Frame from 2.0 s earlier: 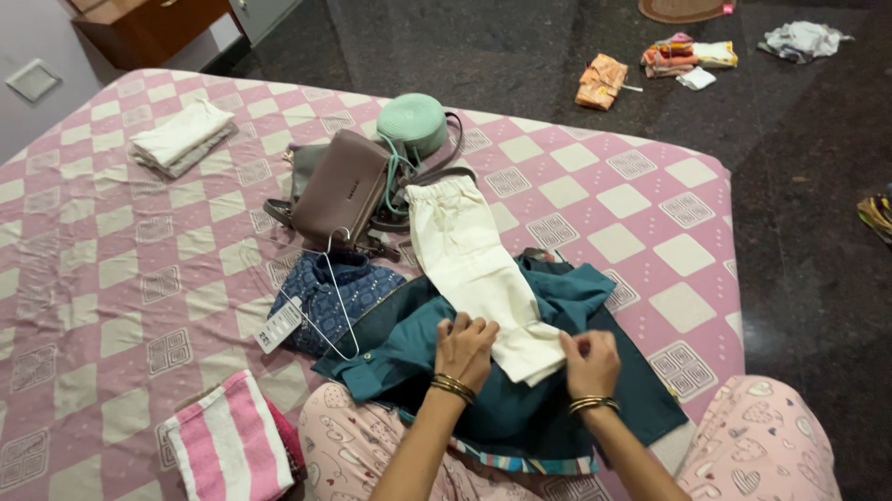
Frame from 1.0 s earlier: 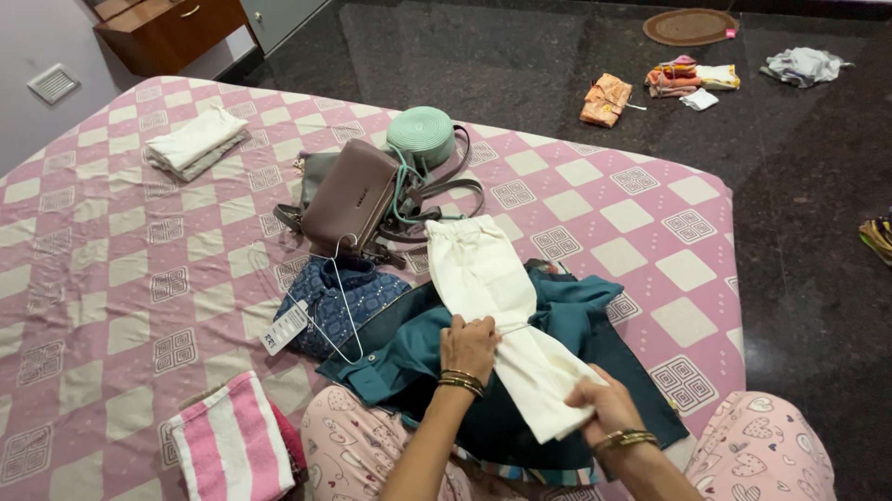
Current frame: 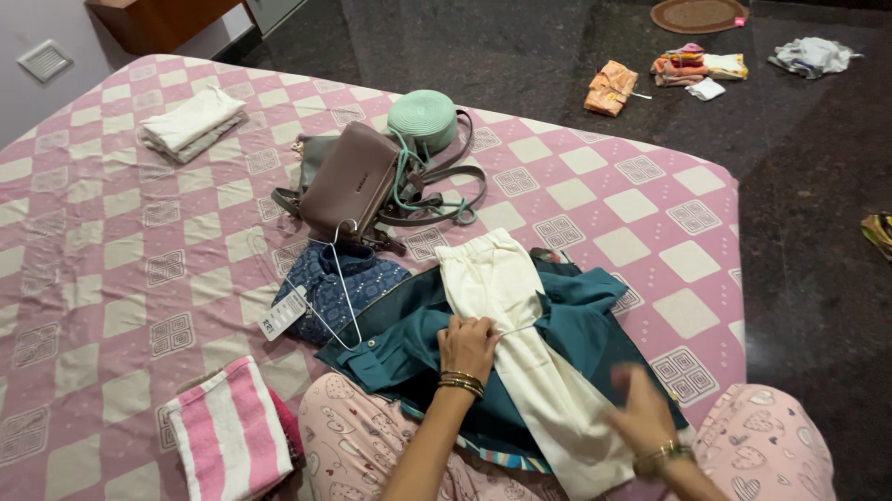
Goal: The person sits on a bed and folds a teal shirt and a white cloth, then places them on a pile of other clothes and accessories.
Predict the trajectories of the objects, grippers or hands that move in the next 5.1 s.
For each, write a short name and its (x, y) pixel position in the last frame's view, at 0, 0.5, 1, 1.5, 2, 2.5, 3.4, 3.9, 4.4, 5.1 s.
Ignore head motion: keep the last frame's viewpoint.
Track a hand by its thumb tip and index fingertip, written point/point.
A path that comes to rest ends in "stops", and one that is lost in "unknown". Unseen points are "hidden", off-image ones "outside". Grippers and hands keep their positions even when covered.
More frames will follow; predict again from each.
white pants: (527, 348) (492, 309) (500, 315) (544, 400) (561, 427) outside outside outside hidden hidden
teal shirt: (439, 334) (424, 331) (429, 333) (500, 314) (509, 326) (514, 333) (532, 382) (543, 390) (544, 405) (551, 350)
white wire hanger: (516, 328) (505, 331) (503, 333) (488, 284) (507, 300) (507, 300) (507, 300) (507, 300) (507, 300) (541, 230)
left hand: (499, 336)/(491, 331) (482, 336)/(477, 336) (480, 338)/(475, 333) (468, 351)/(478, 341) (457, 353)/(431, 310) (483, 368)/(482, 358) outside/(551, 496) (527, 474)/(525, 469) (481, 411)/(486, 400) (507, 402)/(510, 395)
right hand: (606, 404)/(612, 369) (508, 261)/(525, 251) (490, 258)/(493, 254) (598, 377)/(574, 383) (531, 373)/(523, 354) (551, 340)/(552, 282) (611, 371)/(601, 364) (647, 429)/(631, 431) (562, 314)/(564, 301) (552, 200)/(553, 209)

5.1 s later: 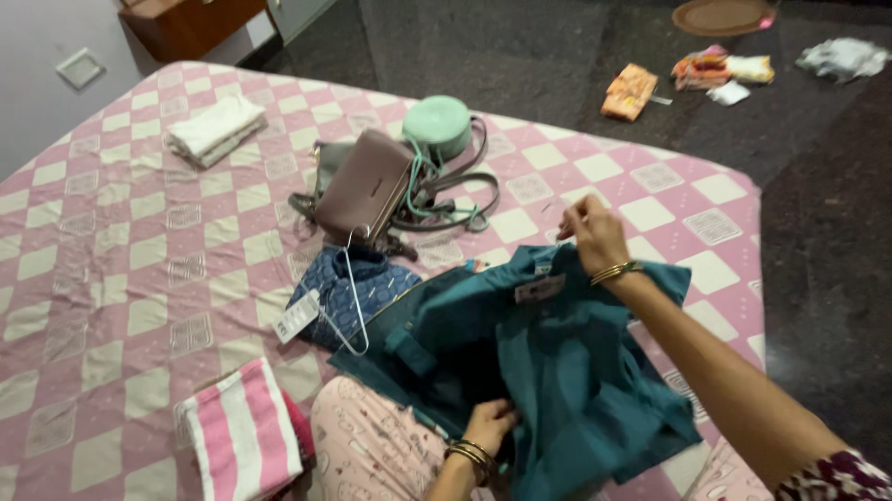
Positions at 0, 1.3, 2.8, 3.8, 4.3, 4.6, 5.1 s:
teal shirt: (564, 362) (573, 223) (583, 166) (574, 336) (588, 345) (582, 335) (572, 319)
white wire hanger: (557, 239) outside outside (420, 311) (429, 313) (426, 314) (425, 306)
left hand: (518, 413)/(521, 406) outside outside (441, 333)/(428, 327) (455, 353)/(430, 318) (453, 350)/(427, 317) (450, 346)/(438, 320)
right hand: (569, 209)/(570, 219) outside (667, 285)/(669, 263) (700, 349)/(726, 345) (516, 340)/(533, 300) (662, 335)/(710, 316) (502, 254)/(503, 224)

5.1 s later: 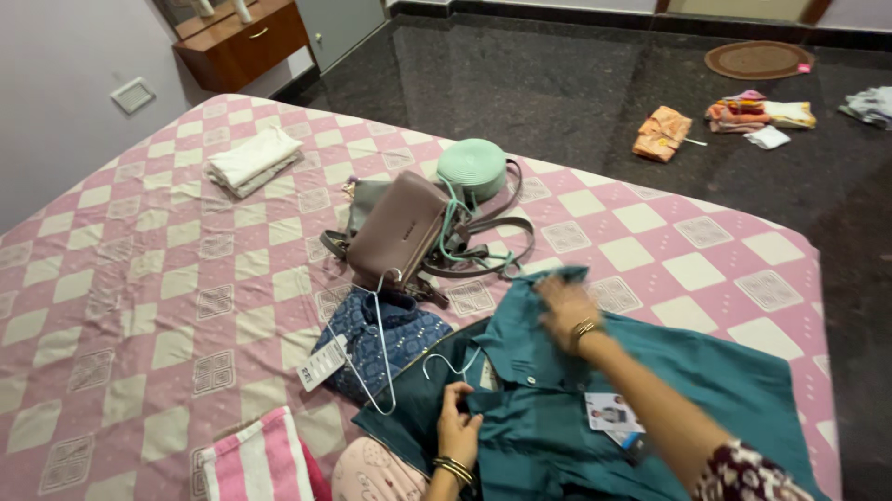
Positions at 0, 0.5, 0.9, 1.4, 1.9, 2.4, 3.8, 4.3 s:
teal shirt: (620, 397) (617, 388) (630, 415) (624, 421) (658, 417) (704, 415) (699, 434) (745, 391)
leaf-print vest with dark lining: (418, 404) (418, 404) (418, 404) (418, 404) (503, 395) (492, 358) (565, 412) (595, 420)
white wire hanger: (457, 370) (459, 361) (459, 377) (537, 357) (657, 326) (787, 254) (774, 267) (884, 259)
left hand: (482, 416)/(471, 387) (473, 401)/(454, 383) (406, 409)/(370, 396) (363, 441)/(343, 405) (488, 358)/(464, 327) (508, 248)/(502, 270) (685, 317)/(586, 251) (564, 294)/(502, 260)
right hand: (541, 315)/(542, 282) (510, 366)/(518, 325) (514, 391)/(519, 367) (471, 361)/(480, 358) (649, 317)/(646, 318) (779, 247)/(789, 266) (782, 242)/(778, 271) (891, 238)/(867, 261)

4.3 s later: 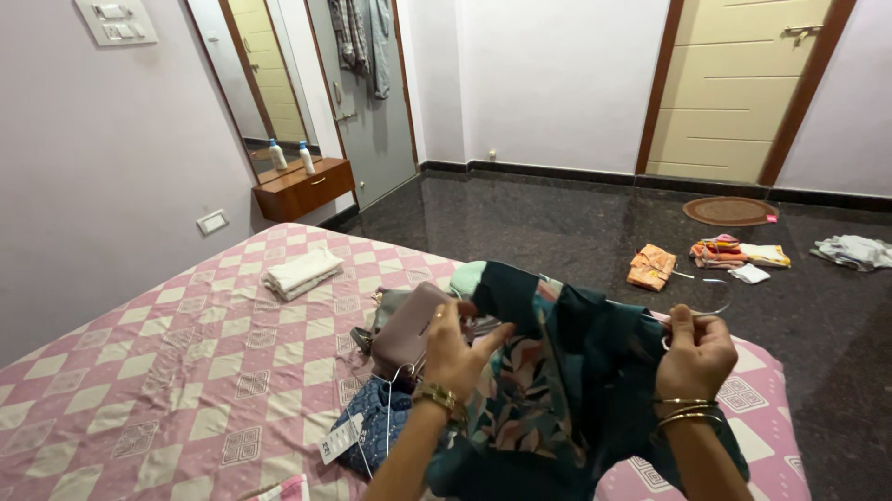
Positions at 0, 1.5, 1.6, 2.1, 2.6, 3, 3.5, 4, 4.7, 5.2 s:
teal shirt: (627, 404) (625, 419) (600, 418) (589, 408) (595, 421) (544, 418) (561, 420) (536, 410) (518, 399) (507, 410)
leaf-print vest with dark lining: (516, 390) (506, 415) (496, 400) (483, 409) (475, 408) (476, 381) (452, 400) (450, 371) (568, 351) (563, 390)
white wire hanger: (683, 317) (609, 303) (618, 304) (548, 300) (553, 290) (517, 290) (516, 289) (486, 269) (500, 269) (504, 270)
left hand: (506, 331)/(474, 314) (589, 322)/(570, 312) (555, 273)/(534, 281) (534, 315)/(508, 308) (552, 307)/(506, 300) (514, 314)/(489, 291) (521, 287)/(482, 280) (490, 270)/(459, 267) (500, 266)/(471, 262) (502, 261)/(474, 260)
right hand: (679, 304)/(677, 319) (592, 303)/(595, 316) (594, 301)/(596, 314) (600, 282)/(586, 281) (527, 316)/(522, 297) (533, 320)/(545, 305) (588, 305)/(597, 291) (667, 314)/(626, 328) (614, 414)/(619, 402) (641, 397)/(637, 393)

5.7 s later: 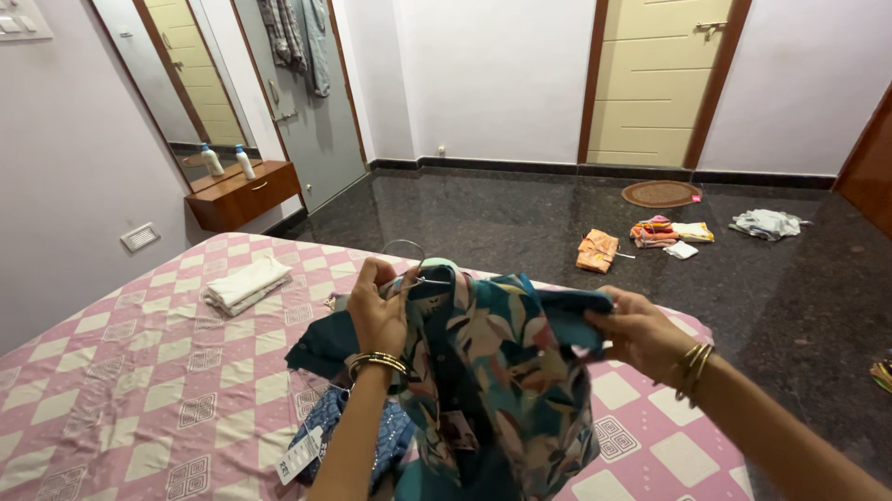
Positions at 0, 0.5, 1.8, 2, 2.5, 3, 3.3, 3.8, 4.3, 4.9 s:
teal shirt: (460, 411) (469, 389) (575, 416) (569, 402) outside stops
leaf-print vest with dark lining: (502, 383) (494, 374) (562, 368) (562, 388) (532, 444) (542, 467) (541, 478) stops
white wire hanger: (418, 276) (466, 275) (542, 218) (537, 250) (525, 368) stops
left hand: (417, 267)/(395, 281) (457, 265)/(427, 276) (480, 262)/(460, 271) (492, 279)/(468, 286) (529, 484)/(512, 443) outside outside outside outside outside
right hand: (587, 313)/(580, 308) (615, 300)/(602, 270) (676, 275)/(673, 275) (652, 295)/(657, 303) (563, 476)/(587, 439) outside outside outside outside outside

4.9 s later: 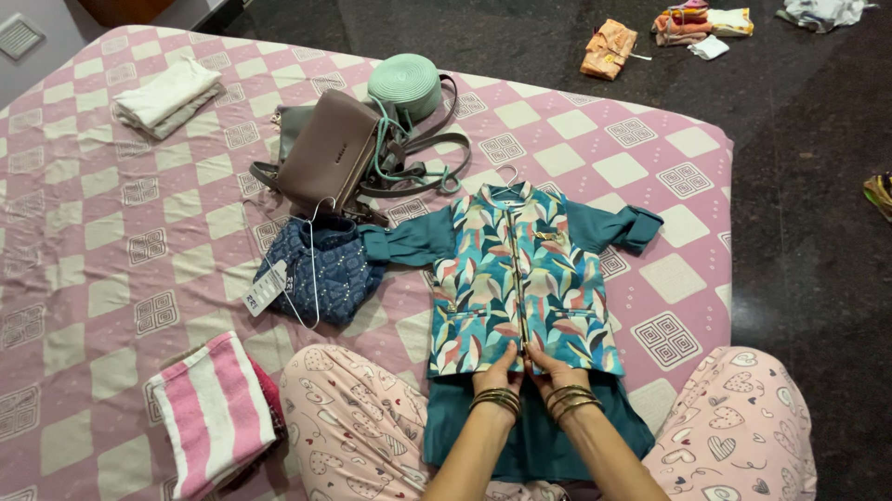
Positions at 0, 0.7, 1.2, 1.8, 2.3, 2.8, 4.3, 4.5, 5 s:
left hand: (512, 345)/(502, 340) (512, 340)/(507, 341) (519, 339)/(508, 337) (518, 339)/(515, 341) (514, 341)/(508, 340) (513, 338)/(509, 353) (528, 337)/(524, 338) (529, 335)/(525, 338) (513, 334)/(506, 325)
right hand: (533, 349)/(542, 341) (533, 348)/(540, 345) (534, 344)/(543, 346) (530, 350)/(534, 357) (529, 365)/(533, 376) (529, 351)/(525, 337) (528, 322)/(530, 318) (532, 271)/(533, 269) (508, 193)/(509, 193)

